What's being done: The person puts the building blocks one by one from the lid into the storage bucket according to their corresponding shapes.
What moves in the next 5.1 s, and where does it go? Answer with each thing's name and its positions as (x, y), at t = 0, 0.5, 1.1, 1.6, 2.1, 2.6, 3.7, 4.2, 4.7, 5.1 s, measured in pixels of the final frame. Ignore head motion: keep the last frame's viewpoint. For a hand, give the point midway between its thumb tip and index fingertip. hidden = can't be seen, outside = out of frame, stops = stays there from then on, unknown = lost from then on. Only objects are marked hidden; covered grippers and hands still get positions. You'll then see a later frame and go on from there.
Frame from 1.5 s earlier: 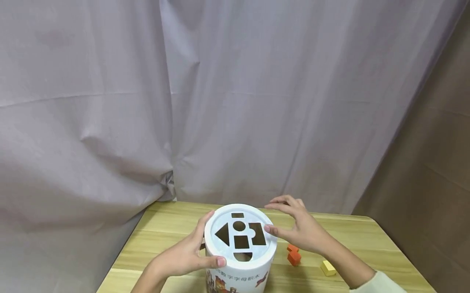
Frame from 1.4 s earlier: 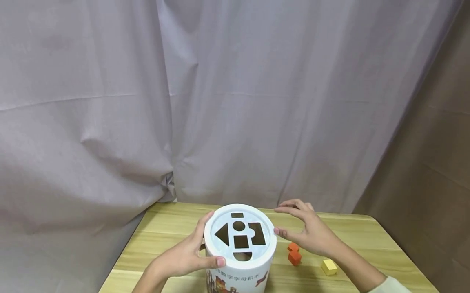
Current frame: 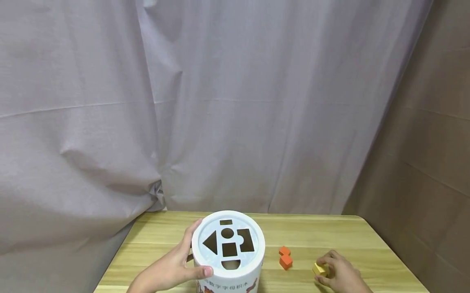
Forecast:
yellow cube block: hidden (320, 269) (322, 268) (316, 255) (303, 243) (288, 242) (251, 242) (235, 245) (229, 246) (231, 245)

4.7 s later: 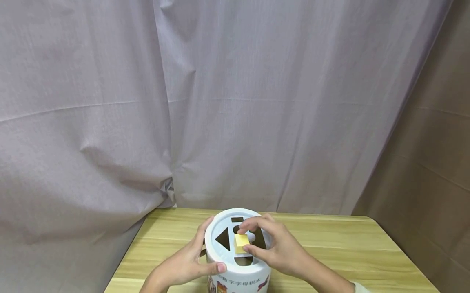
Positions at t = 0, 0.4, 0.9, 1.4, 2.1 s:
yellow cube block: (242, 243) (243, 241) (242, 243) (241, 260) hidden
right hand: (250, 239) (251, 238) (250, 241) (248, 243) (269, 227)

